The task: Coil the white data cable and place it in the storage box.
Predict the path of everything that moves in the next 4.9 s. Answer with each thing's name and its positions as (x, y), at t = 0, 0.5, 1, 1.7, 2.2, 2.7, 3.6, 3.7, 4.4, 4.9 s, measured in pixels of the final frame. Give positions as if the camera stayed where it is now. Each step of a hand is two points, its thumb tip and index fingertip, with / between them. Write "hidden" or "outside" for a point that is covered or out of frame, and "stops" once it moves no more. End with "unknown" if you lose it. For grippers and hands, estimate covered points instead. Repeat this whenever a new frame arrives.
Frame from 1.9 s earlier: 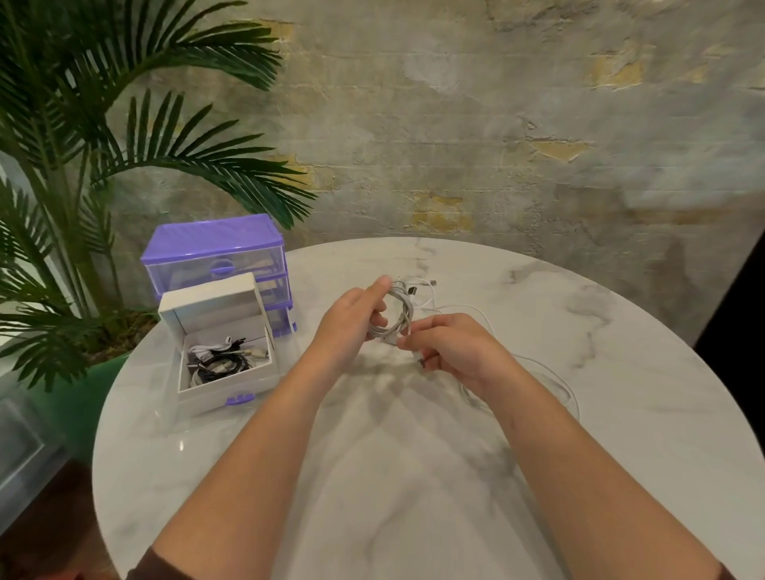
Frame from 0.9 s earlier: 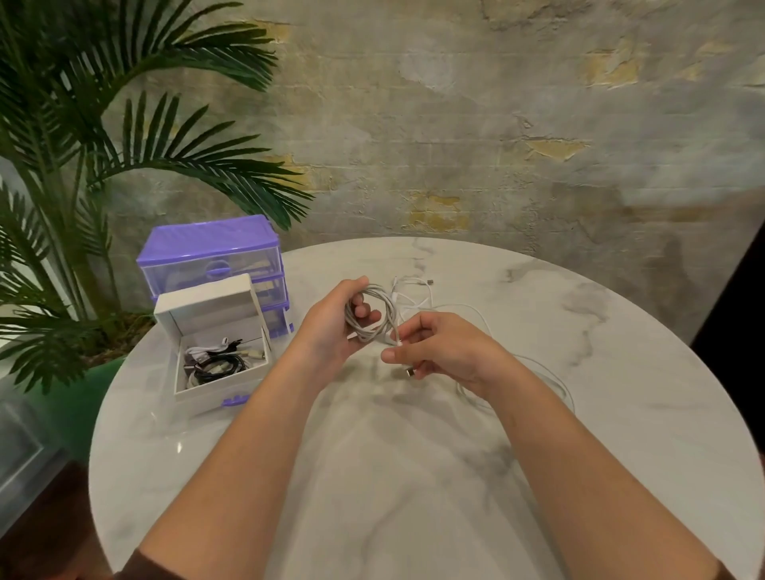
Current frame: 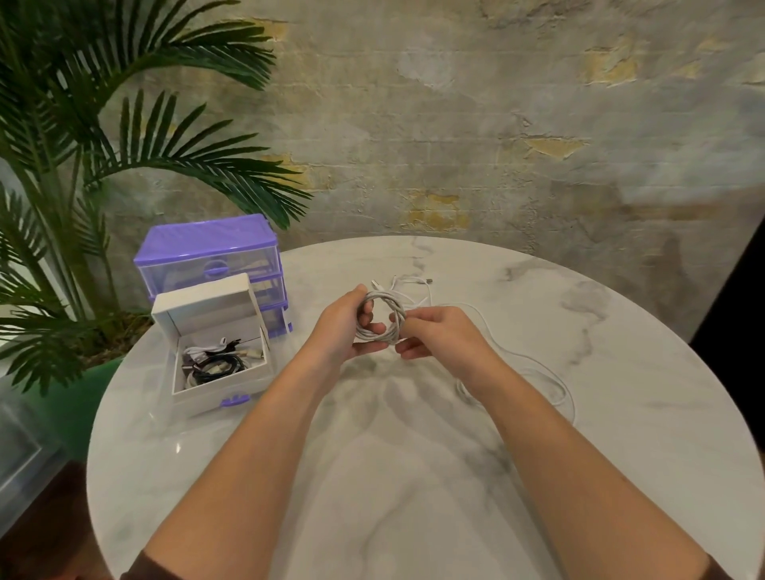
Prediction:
grey-white data cable: (382, 317) (389, 318) (391, 320) (396, 302) (369, 308) (258, 326) (220, 348) (221, 349) (228, 347) (234, 346)
white USB cable: (409, 291) (409, 291) (409, 291) (409, 291) (409, 291) (409, 291) (409, 291) (409, 291) (409, 291) (406, 319)
left hand: (364, 285)/(372, 307) (369, 285)/(390, 303) (375, 282)/(396, 304) (379, 282)/(397, 299) (346, 297)/(360, 298) (207, 318)/(228, 325) (178, 362)/(172, 353) (177, 361)/(172, 353) (265, 316)/(268, 317) (418, 339)/(410, 344)
right hand: (397, 330)/(386, 330) (393, 325)/(385, 315) (383, 321)/(381, 322) (406, 300)/(398, 313) (383, 309)/(389, 308) (279, 311)/(289, 316) (241, 331)/(245, 323) (247, 328)/(248, 329) (350, 324)/(349, 331) (443, 361)/(448, 363)

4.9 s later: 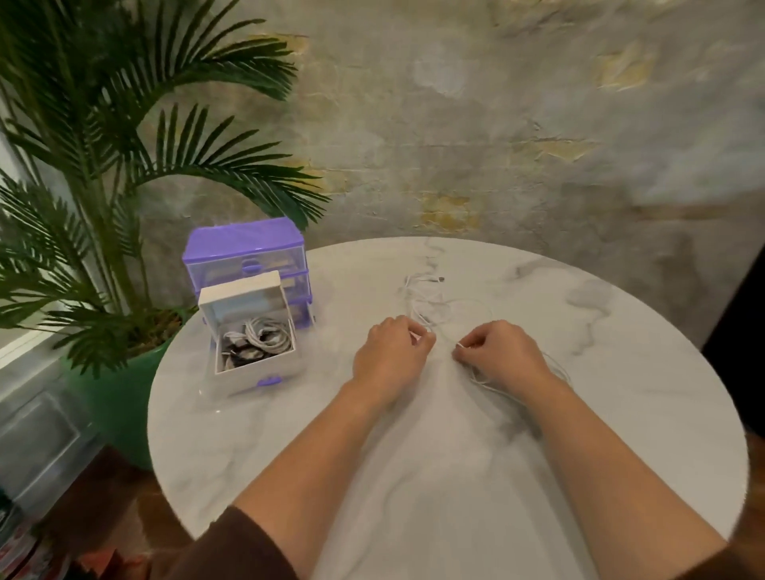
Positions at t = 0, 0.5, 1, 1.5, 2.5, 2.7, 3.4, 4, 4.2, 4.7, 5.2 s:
white USB cable: (421, 313) (403, 292) (410, 279) (390, 276) (424, 300) (436, 289) (402, 363) (426, 332) (419, 349) (396, 324) (417, 301)
long white data cable: (544, 368) (555, 358) (550, 352) stops
left hand: (432, 330)/(424, 335) (374, 284)/(387, 291) (387, 266)/(386, 292) (331, 258)/(347, 250) (423, 317)/(417, 325) (400, 290)/(401, 299) (388, 282)/(366, 307) (378, 268)/(376, 291) (355, 263)/(381, 256) (360, 264)/(379, 264) (404, 286)/(415, 318)
right hand: (455, 351)/(459, 353) (462, 338)/(460, 331) (425, 300)/(413, 307) (418, 334)/(412, 330) (479, 260)/(454, 264) (496, 266)/(475, 278) (396, 345)/(394, 297) (410, 295)/(403, 301) (403, 308)/(389, 321) (401, 319)/(389, 343) (436, 287)/(419, 301)

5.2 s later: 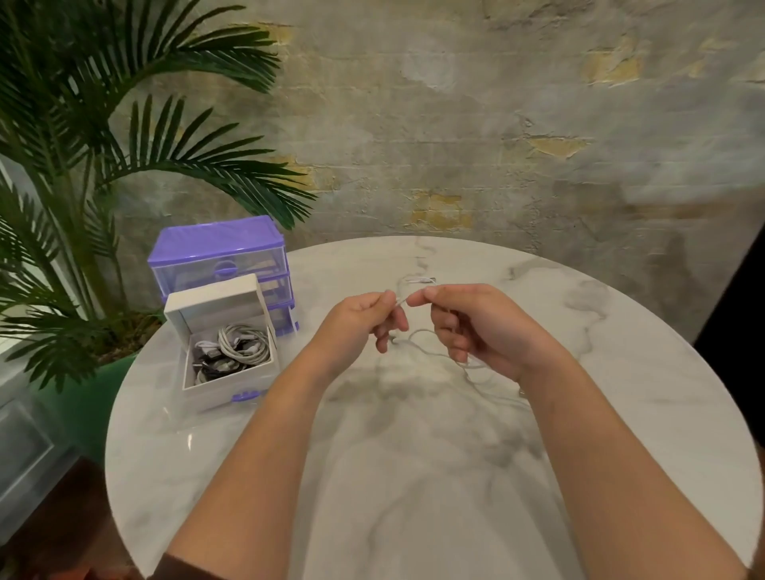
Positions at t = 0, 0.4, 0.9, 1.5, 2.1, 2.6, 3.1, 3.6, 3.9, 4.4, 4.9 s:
white USB cable: (404, 309) (383, 288) (370, 282) (365, 300) (397, 318) (396, 306) (392, 319) (387, 311) (386, 312) (393, 319) (400, 316)
left hand: (391, 291)/(402, 326) (354, 280)/(339, 302) (340, 267)/(338, 274) (344, 262)/(367, 259) (397, 303)/(405, 330) (385, 284)/(377, 311) (386, 286)/(400, 309) (375, 279)/(374, 307) (379, 282)/(374, 309) (389, 289)/(382, 317) (389, 285)/(394, 319)
right hand: (425, 292)/(407, 307) (403, 296)/(398, 315) (426, 280)/(416, 309) (370, 330)/(377, 367) (407, 309)/(414, 337) (409, 288)/(396, 285) (395, 302)/(386, 331) (398, 300)/(404, 331) (403, 300)/(412, 322) (402, 298)/(396, 325) (415, 302)/(416, 325)

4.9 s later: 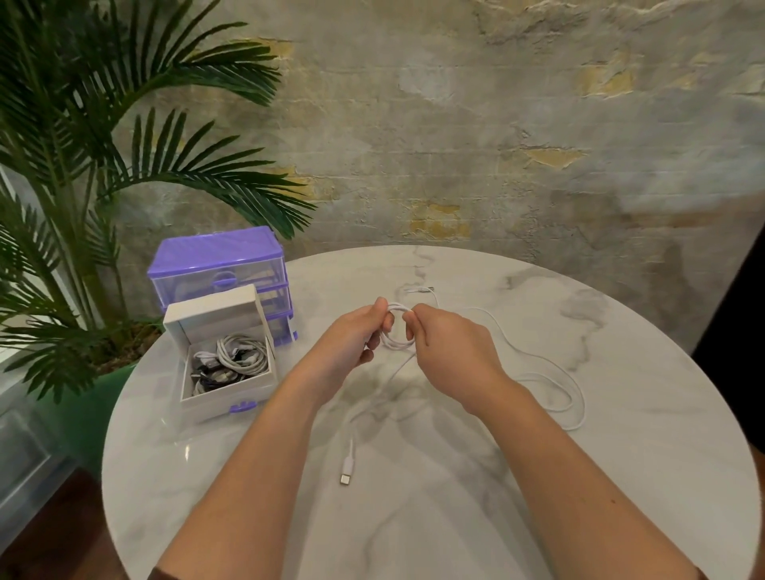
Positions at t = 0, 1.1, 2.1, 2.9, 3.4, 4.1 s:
white USB cable: (397, 326) (405, 321) (407, 325) (401, 319) (377, 296) (399, 293)
left hand: (386, 295)/(391, 329) (401, 328)/(399, 301) (390, 320)/(400, 340) (387, 305)/(395, 308) (355, 291)/(361, 292) (374, 296)/(383, 302)
right hand: (412, 312)/(414, 335) (416, 308)/(410, 340) (421, 306)/(424, 332) (409, 298)/(398, 318) (368, 404)/(372, 373) (414, 323)/(403, 317)

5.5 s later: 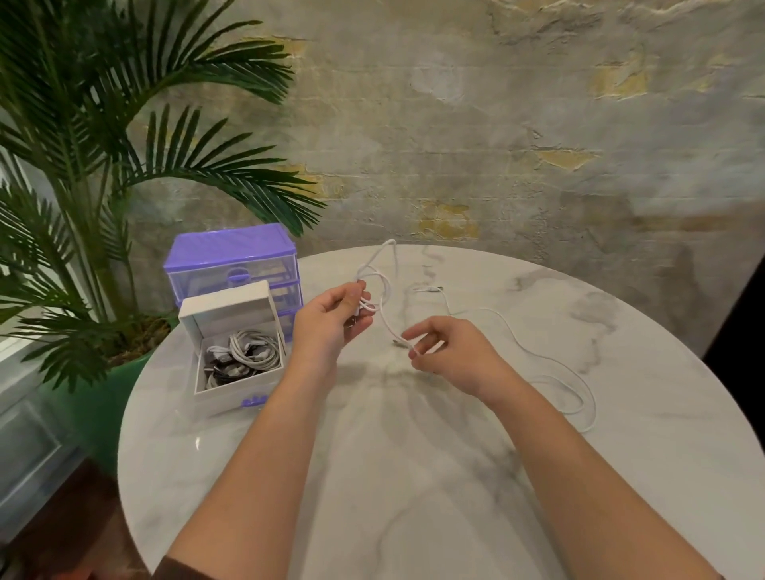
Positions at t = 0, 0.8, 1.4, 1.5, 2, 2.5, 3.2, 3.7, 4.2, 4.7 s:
white USB cable: (377, 291) (363, 279) (386, 295) (380, 293) (395, 297) (393, 311) (393, 311) (387, 332) (356, 307) (359, 311)
left hand: (358, 285)/(366, 285) (345, 276)/(354, 278) (369, 285)/(377, 287) (362, 283)/(371, 284) (381, 287)/(393, 291) (378, 307)/(399, 307) (376, 291)/(389, 310) (386, 307)/(391, 315) (342, 285)/(351, 286) (343, 289)/(352, 294)
right hand: (417, 362)/(403, 339) (436, 356)/(399, 337) (396, 328)/(405, 341) (398, 328)/(406, 341) (402, 306)/(394, 319) (408, 313)/(399, 326) (414, 301)/(411, 323) (400, 313)/(416, 334) (453, 325)/(436, 330) (402, 332)/(453, 355)

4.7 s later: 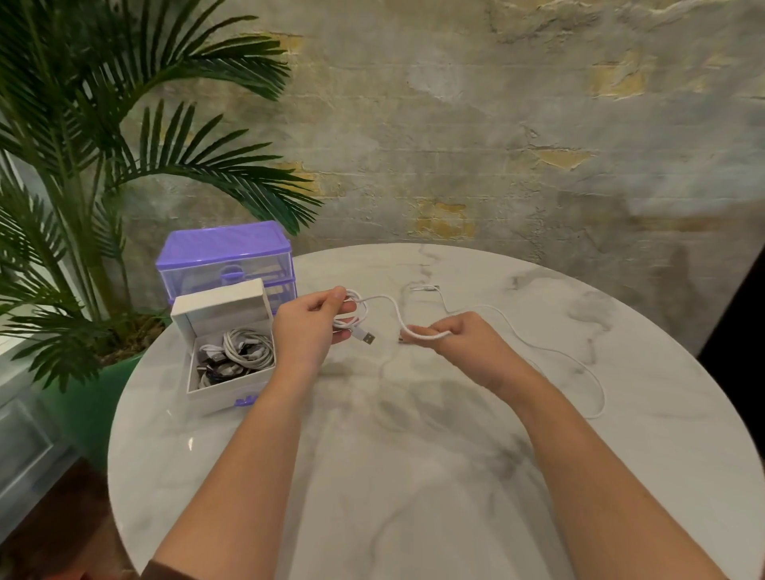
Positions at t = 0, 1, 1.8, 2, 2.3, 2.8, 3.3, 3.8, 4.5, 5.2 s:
white USB cable: (354, 310) (399, 315) (384, 310) (383, 310) (375, 302) (347, 286) (372, 295) (378, 297) (392, 319) (396, 322)
left hand: (338, 288)/(348, 292) (388, 294)/(394, 293) (374, 288)/(378, 290) (366, 285)/(372, 289) (352, 277)/(359, 282) (321, 266)/(335, 273) (350, 274)/(358, 277) (354, 275)/(366, 279) (388, 298)/(386, 321) (399, 293)/(402, 318)
right hand: (398, 331)/(449, 354) (420, 304)/(410, 307) (386, 332)/(408, 322) (385, 361)/(399, 351) (426, 369)/(429, 362) (455, 366)/(457, 364) (362, 348)/(382, 335) (395, 327)/(406, 339) (408, 309)/(411, 322) (412, 306)/(404, 308)

